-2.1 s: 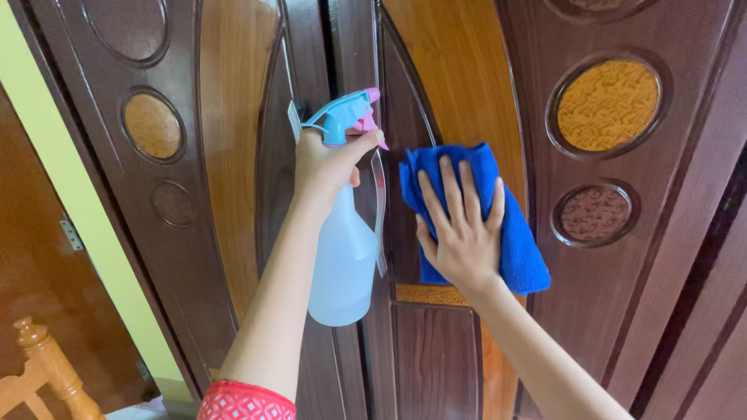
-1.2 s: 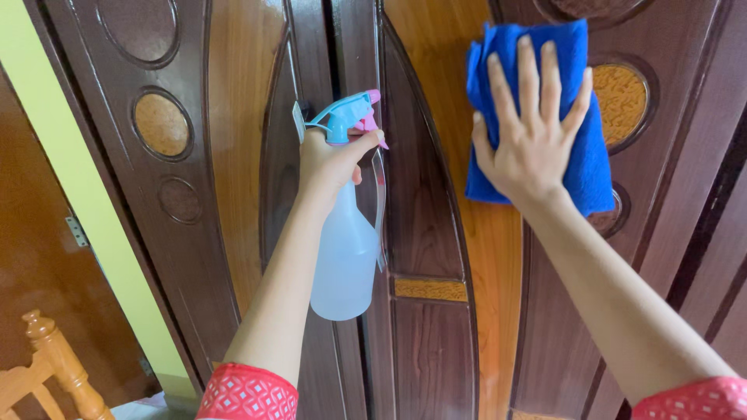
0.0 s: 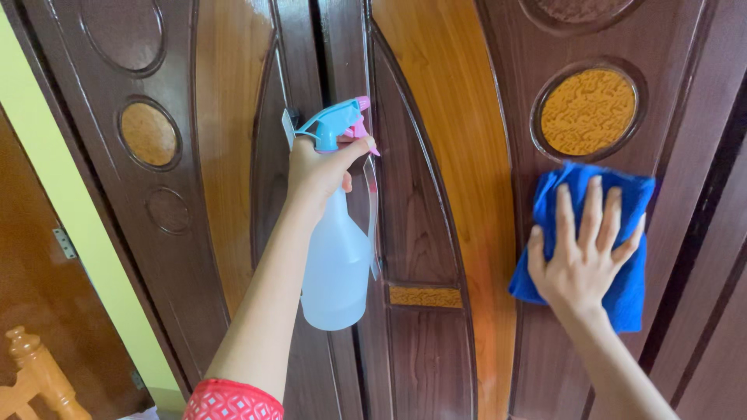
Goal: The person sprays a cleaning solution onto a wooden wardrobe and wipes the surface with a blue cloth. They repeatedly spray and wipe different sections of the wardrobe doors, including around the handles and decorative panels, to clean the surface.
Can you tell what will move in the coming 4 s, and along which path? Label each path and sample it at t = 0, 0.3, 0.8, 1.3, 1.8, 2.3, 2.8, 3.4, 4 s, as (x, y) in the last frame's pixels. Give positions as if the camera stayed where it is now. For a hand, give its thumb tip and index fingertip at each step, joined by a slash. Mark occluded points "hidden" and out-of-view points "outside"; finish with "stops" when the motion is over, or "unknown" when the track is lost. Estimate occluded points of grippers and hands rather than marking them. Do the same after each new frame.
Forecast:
blue microfiber cloth: (586, 245) (673, 126) (649, 188) (598, 308) (621, 150) (564, 225) (532, 347) (513, 153) (473, 257)
right hand: (540, 226)/(562, 190) (615, 112)/(657, 55) (594, 170)/(632, 126) (552, 292)/(574, 259) (562, 140)/(589, 88) (506, 221)/(521, 177) (484, 336)/(495, 305) (452, 160)/(452, 108) (425, 274)/(406, 235)

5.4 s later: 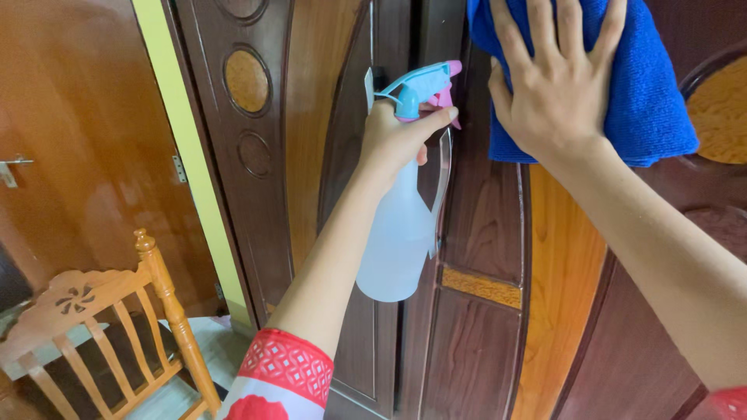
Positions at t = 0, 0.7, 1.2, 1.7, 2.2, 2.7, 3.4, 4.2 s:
translucent spray bottle with blue and pink trigger: (400, 202) (339, 190) (326, 187) (320, 190) (317, 196) (318, 196) (315, 197) (312, 196)
blue microfiber cloth: (578, 72) (480, 76) (430, 55) (440, 64) (424, 139) (419, 164) (413, 118) (398, 206)
left hand: (453, 111)/(442, 104) (382, 111)/(388, 81) (360, 111)/(373, 80) (353, 115)/(363, 85) (351, 125)/(361, 101) (352, 125)/(359, 117) (346, 130)/(359, 103) (344, 128)/(354, 109)
right hand: (511, 74)/(510, 14) (441, 50)/(443, 5) (401, 24)/outside (409, 51)/(394, 6) (403, 121)/(401, 82) (397, 148)/(399, 116) (393, 83)/(400, 63) (375, 198)/(387, 169)

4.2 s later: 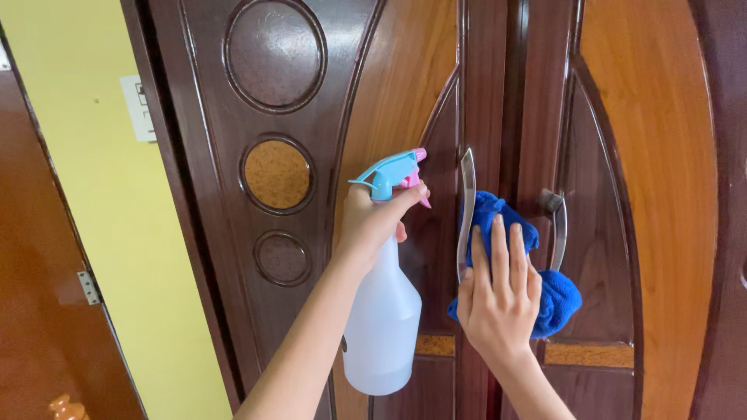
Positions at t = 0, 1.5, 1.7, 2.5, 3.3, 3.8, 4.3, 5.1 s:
translucent spray bottle with blue and pink trigger: (384, 283) (390, 289) (389, 292) (379, 327) (349, 335) (307, 320) (274, 305) (274, 311)
blue microfiber cloth: (511, 268) (506, 254) (502, 280) (501, 350) (431, 315) (403, 181) (397, 217) (389, 267)
left hand: (423, 188)/(419, 166) (428, 202)/(416, 198) (428, 204)/(419, 198) (415, 227)/(404, 201) (375, 235)/(367, 208) (344, 232)/(343, 211) (309, 223)/(313, 194) (309, 231)/(314, 228)
right hand: (470, 266)/(481, 227) (480, 266)/(485, 222) (481, 287)/(480, 246) (466, 352)/(478, 318) (405, 317)/(394, 280) (376, 176)/(372, 128) unknown

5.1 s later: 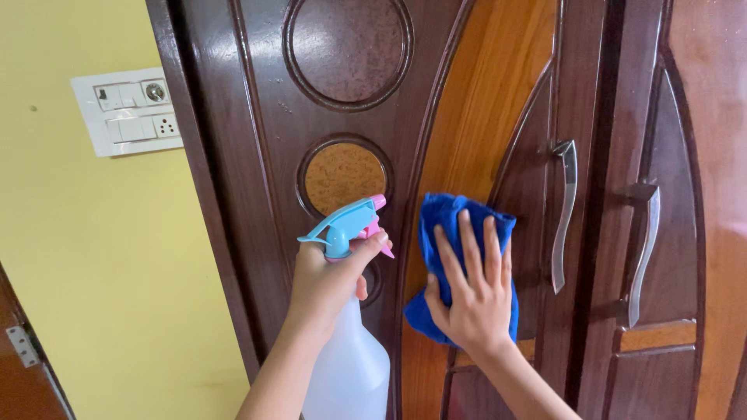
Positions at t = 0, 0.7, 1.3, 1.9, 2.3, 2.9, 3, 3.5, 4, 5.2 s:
translucent spray bottle with blue and pink trigger: (347, 336) (347, 345) (325, 350) (320, 410) outside outside outside (306, 415) (288, 398) outside
blue microfiber cloth: (465, 268) (453, 259) (432, 88) (413, 232) (432, 320) (432, 334) (442, 320) (405, 203) (362, 153) (365, 331)
left hand: (381, 233)/(378, 231) (384, 242)/(381, 219) (359, 246)/(356, 216) (351, 302)/(349, 292) (341, 338)/(337, 327) (326, 359)/(319, 348) (319, 357)/(313, 348) (327, 357)/(320, 342) (319, 356)/(308, 341) (312, 360)/(305, 351)
right hand: (436, 275)/(440, 228) (425, 262)/(414, 215) (397, 74)/(392, 14) (388, 256)/(349, 217) (405, 352)/(364, 319) (407, 353)/(377, 320) (414, 333)/(393, 297) (379, 219)/(351, 178) (331, 173)/(294, 126) (341, 366)/(310, 334)

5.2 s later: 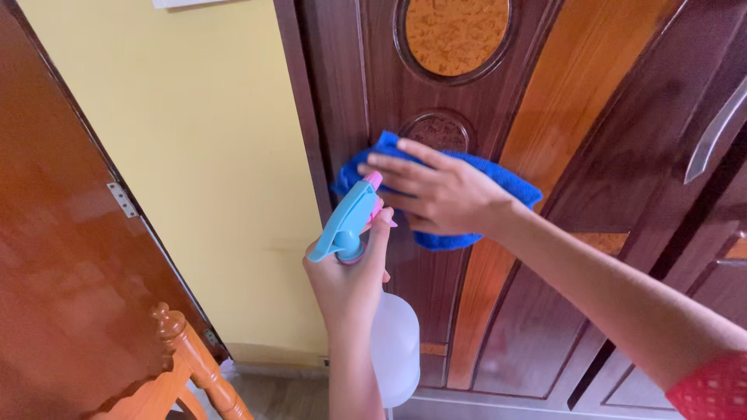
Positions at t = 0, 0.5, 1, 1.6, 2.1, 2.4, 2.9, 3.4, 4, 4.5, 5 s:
translucent spray bottle with blue and pink trigger: (376, 297) (385, 301) (384, 315) (370, 340) (380, 335) (384, 329) (393, 327) (389, 338) (393, 335) (399, 328) (401, 325)
blue microfiber cloth: (434, 190) (424, 137) (412, 66) (406, 223) (438, 198) (458, 182) (502, 147) (484, 249) (570, 42) (620, 2) (570, 183)
left hand: (386, 212)/(375, 203) (399, 215)/(391, 208) (397, 232)/(391, 228) (380, 260)/(370, 250) (391, 253)/(384, 244) (401, 252)/(392, 245) (412, 251)/(404, 240) (407, 261)/(396, 252) (409, 249)/(401, 243) (419, 265)/(409, 256) (422, 266)/(413, 255)

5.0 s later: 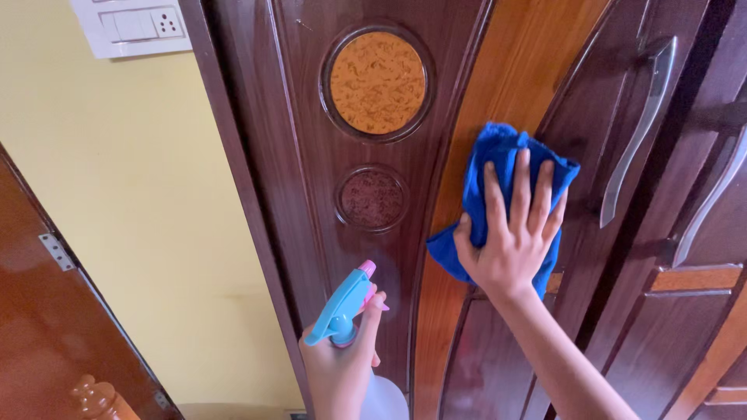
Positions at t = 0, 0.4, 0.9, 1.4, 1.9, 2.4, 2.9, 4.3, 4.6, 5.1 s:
translucent spray bottle with blue and pink trigger: (361, 362) (361, 365) (358, 368) (352, 368) (356, 371) (353, 377) (333, 385) (330, 384) (333, 383) (331, 378)
blue microfiber cloth: (509, 210) (499, 301) (517, 240) (543, 82) (529, 118) (494, 230) (487, 287) (417, 301) (415, 274) (421, 123)
left hand: (378, 299)/(370, 288) (380, 301)/(367, 288) (379, 298)/(370, 288) (369, 296)/(360, 286) (375, 303)/(371, 294) (370, 308)/(363, 293) (349, 313)/(343, 303) (343, 316)/(336, 308) (346, 308)/(340, 301) (342, 299)/(333, 287)
right hand: (469, 213)/(491, 165) (467, 303)/(479, 268) (482, 241)/(494, 196) (483, 71)/outside (473, 142)/(493, 61) (450, 250)/(456, 195) (453, 299)/(441, 261) (390, 337)/(357, 296) (390, 305)/(353, 264) (372, 147)/(346, 81)

